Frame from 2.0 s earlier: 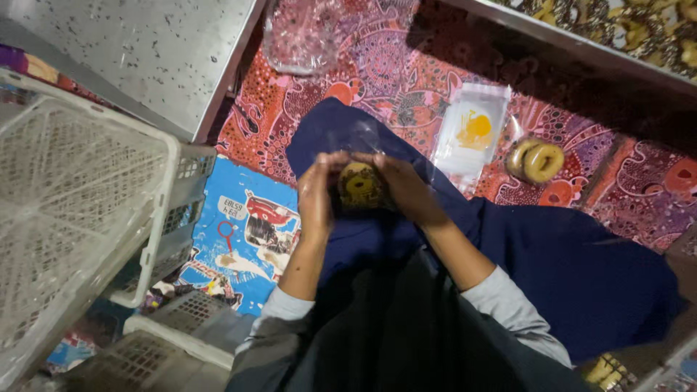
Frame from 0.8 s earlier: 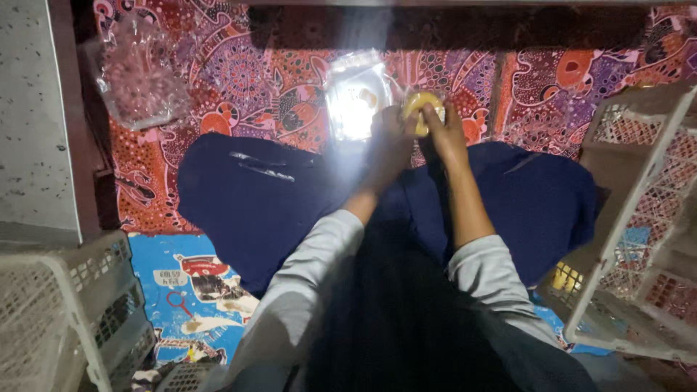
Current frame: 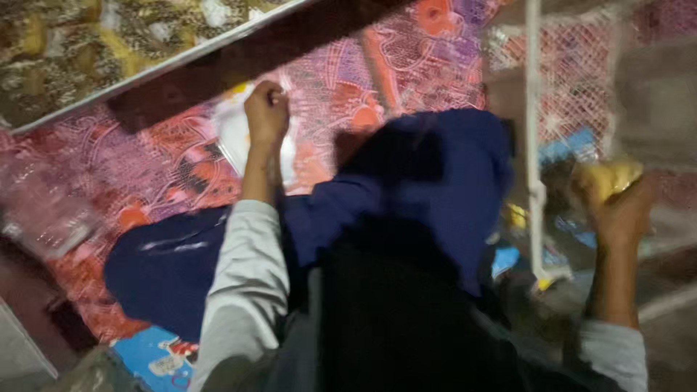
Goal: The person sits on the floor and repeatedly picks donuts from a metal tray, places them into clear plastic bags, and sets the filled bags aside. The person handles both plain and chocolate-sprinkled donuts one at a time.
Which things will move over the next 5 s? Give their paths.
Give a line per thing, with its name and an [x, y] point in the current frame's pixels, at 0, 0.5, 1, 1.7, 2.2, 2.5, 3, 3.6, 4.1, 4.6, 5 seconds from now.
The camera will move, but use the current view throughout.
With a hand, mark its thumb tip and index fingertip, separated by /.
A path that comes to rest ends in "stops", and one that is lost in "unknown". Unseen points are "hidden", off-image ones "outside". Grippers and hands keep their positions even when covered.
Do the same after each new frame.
bagged sprinkled donut: [608, 180] [588, 201] stops
stack of two bagged donuts: [601, 187] [567, 204] stops
chocolate-sprinkled donut: hidden hidden hidden outside outside [149, 22] [130, 195] [96, 373] [103, 340] [79, 331] [217, 199]
clear bag with yellow logo: hidden [268, 102] [293, 135] [199, 95] [168, 16] [149, 29] [137, 170] [106, 354] [114, 326] [84, 323] [222, 196]
left hand: [276, 96]/[279, 95] [273, 59]/[272, 65] [287, 106]/[289, 98] [209, 98]/[169, 67] [127, 40]/[145, 16] [105, 44]/[118, 15] [242, 195]/[177, 165] [124, 309]/[127, 292] [106, 335]/[97, 320] [97, 335]/[111, 330] [220, 218]/[211, 216]
right hand: [587, 179]/[601, 172] [403, 123]/[407, 95] [312, 97]/[308, 90] [263, 124]/[223, 92] outside [223, 76]/outside [191, 168]/[162, 118] [125, 332]/[100, 332] [170, 293]/[156, 275] [129, 279]/[136, 272] [246, 181]/[241, 168]

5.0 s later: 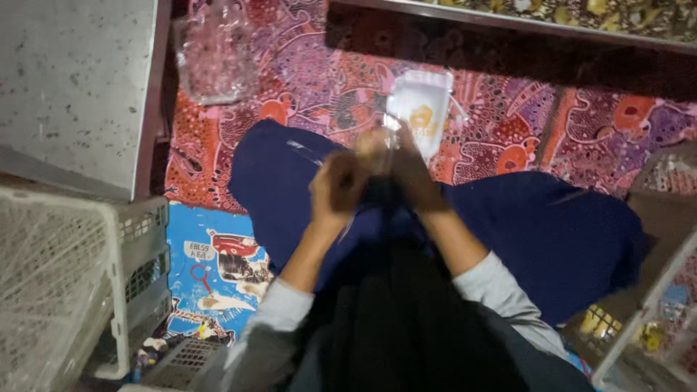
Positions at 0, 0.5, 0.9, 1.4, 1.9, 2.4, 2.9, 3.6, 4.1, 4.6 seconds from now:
chocolate-sprinkled donut: [376, 147] [415, 145] [441, 143] [469, 141] stops
clear bag with yellow logo: [376, 147] [413, 144] [439, 143] [468, 141] stops
chocolate-sprinkled donut: hidden hidden hidden hidden outside [492, 45] [473, 74] [461, 77] [436, 83] [385, 126]
clear bag with yellow logo: hidden [421, 118] [438, 92] outside outside [468, 15] [448, 44] [437, 47] [423, 69] [378, 114]
left hand: [357, 165]/[352, 158] [411, 115]/[417, 103] [414, 80]/[412, 65] outside outside outside [382, 17]/outside [364, 43]/[397, 11] [380, 43]/[399, 21] [397, 159]/[389, 126]
right hand: [385, 145]/[385, 133] [444, 104]/[457, 93] [447, 99]/[450, 81] [548, 5]/outside [528, 35]/outside [456, 85]/[507, 33] [446, 106]/[480, 58] [442, 102]/[465, 60] [420, 113]/[449, 73] [399, 139]/[401, 96]

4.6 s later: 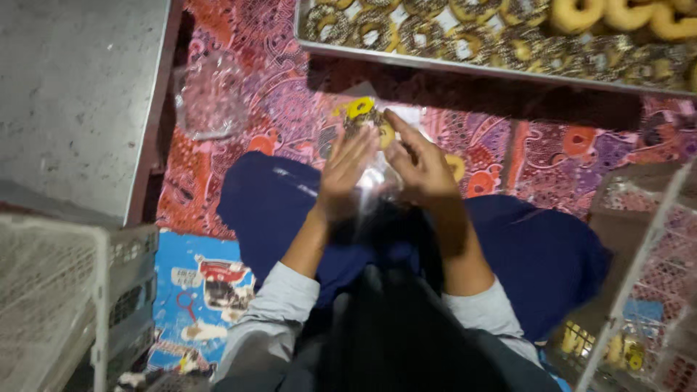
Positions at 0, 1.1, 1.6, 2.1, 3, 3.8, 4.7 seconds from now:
chocolate-sprinkled donut: [370, 131] [271, 209] [264, 183] [418, 156] [462, 161] stops
clear bag with yellow logo: [365, 122] [266, 201] [264, 181] [418, 156] [462, 161] stops
clear bag with yellow logo: hidden hidden hidden hidden [413, 117] [385, 90] [367, 108]
left hand: [383, 170]/[376, 138] [248, 216]/[241, 204] [250, 202]/[255, 206] [394, 162]/[393, 150] [397, 102]/[390, 78] [355, 73]/[371, 67] [321, 87]/[343, 72]
right hand: [385, 151]/[388, 114] [286, 226]/[278, 195] [304, 173]/[304, 174] [421, 161]/[421, 149] [430, 125]/[448, 93] [567, 17]/outside [388, 151]/[405, 118]

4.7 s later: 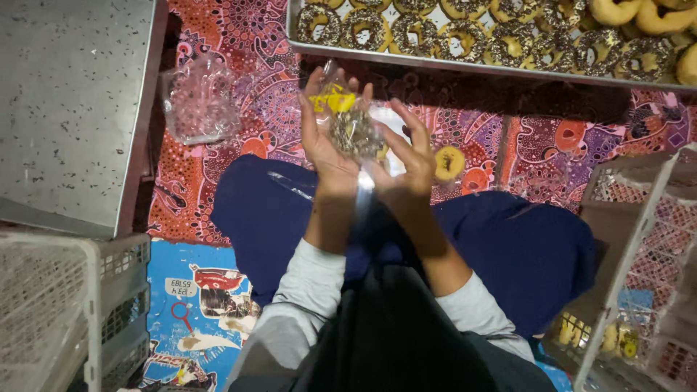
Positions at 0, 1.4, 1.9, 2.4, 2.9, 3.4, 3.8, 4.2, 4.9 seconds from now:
chocolate-sprinkled donut: [445, 170] [445, 170] [445, 170] [445, 170] [445, 170] [445, 170] [442, 173] [444, 172] [661, 363]
clear bag with yellow logo: hidden hidden hidden hidden hidden hidden [443, 172] [446, 172] [664, 363]
chocolate-sprinkled donut: [448, 163] [448, 163] [448, 163] [448, 163] [448, 163] [448, 163] [444, 164] [446, 165] [664, 359]
clear bag with yellow logo: [448, 163] [448, 163] [448, 163] [448, 163] [448, 163] [448, 163] [444, 164] [446, 165] [664, 359]
chocolate-sprinkled donut: [357, 133] [291, 216] [274, 221] [258, 225] [283, 249] [333, 194] [446, 155] [453, 157] [569, 264]
clear bag with yellow logo: [346, 118] [293, 212] [274, 213] [257, 213] [282, 243] [333, 194] [446, 155] [453, 157] [569, 264]
left hand: [297, 98]/[320, 81] [273, 216]/[286, 206] [257, 230]/[258, 221] [244, 244]/[223, 224] [253, 224]/[258, 222] [320, 213]/[320, 210] [449, 153]/[433, 148] [420, 159]/[421, 156] [371, 131]/[371, 129]
right hand: [371, 161]/[386, 126] [309, 207]/[306, 199] [256, 244]/[237, 228] [285, 235]/[280, 206] [284, 211]/[277, 210] [355, 192]/[358, 185] [465, 154]/[469, 159] [452, 184]/[452, 166] [652, 355]/outside

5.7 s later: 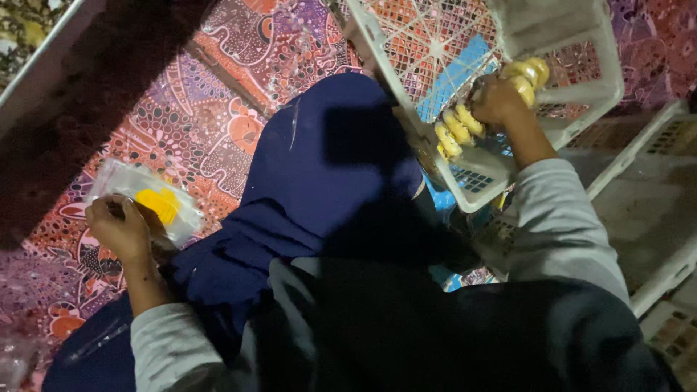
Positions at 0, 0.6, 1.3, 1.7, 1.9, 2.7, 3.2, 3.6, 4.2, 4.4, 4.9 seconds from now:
chocolate-sprinkled donut: [499, 98] [501, 102] [476, 103] stops
clear bag with yellow logo: [500, 97] [501, 102] [476, 103] stops
chocolate-sprinkled donut: hidden hidden hidden hidden hidden hidden [49, 23] outside outside outside outside
clear bag with yellow logo: [147, 204] [147, 204] [180, 168] [120, 202] [78, 159] [17, 61] outside outside outside outside outside
left hand: [126, 206]/[120, 205] [130, 202]/[127, 199] [174, 177]/[168, 167] [100, 192]/[42, 174] [99, 172]/[78, 166] outside outside outside outside outside outside
right hand: [471, 108]/[478, 90] [505, 64]/[513, 60] [352, 80]/[350, 49] [133, 168]/[119, 155] [134, 165]/[108, 154] outside [23, 48]/outside [30, 174]/outside outside outside outside/[86, 384]

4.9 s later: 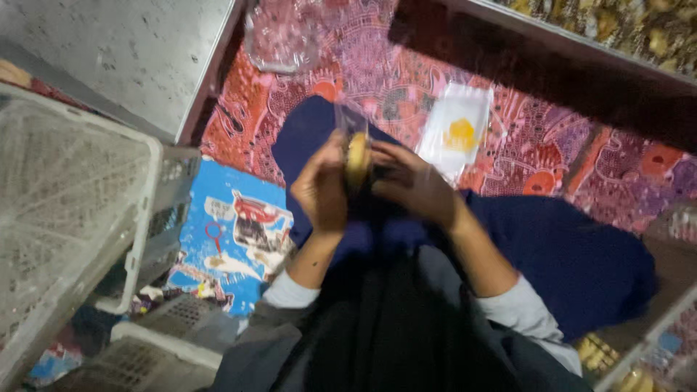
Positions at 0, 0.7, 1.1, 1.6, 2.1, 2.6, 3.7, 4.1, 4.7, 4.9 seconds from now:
chocolate-sprinkled donut: [357, 161] [340, 154] [484, 138] [492, 144] [499, 149] [506, 154] stops
clear bag with yellow logo: [355, 150] [341, 152] [484, 138] [492, 144] [499, 149] [506, 154] stops
chocolate-sprinkled donut: hidden hidden hidden hidden hidden hidden [538, 71] [356, 176] [351, 173] [351, 154]
clear bag with yellow logo: hidden hidden hidden [482, 125] [512, 99] [553, 36] [533, 55] [356, 168] [353, 163] [351, 145]
left hand: [338, 156]/[340, 146] [318, 160]/[321, 169] [454, 131]/[456, 123] [482, 122]/[491, 112] [508, 110]/[515, 98] [539, 3]/outside [535, 137]/[522, 60] [332, 159]/[341, 152] [325, 164]/[332, 153] [343, 173]/[328, 155]
right hand: [379, 164]/[376, 137] [371, 149]/[376, 154] [500, 134]/[493, 133] [501, 114]/[506, 109] [536, 99]/[547, 77] outside [517, 102]/[559, 47] [372, 166]/[375, 160] [383, 133]/[381, 117] [368, 177]/[362, 158]

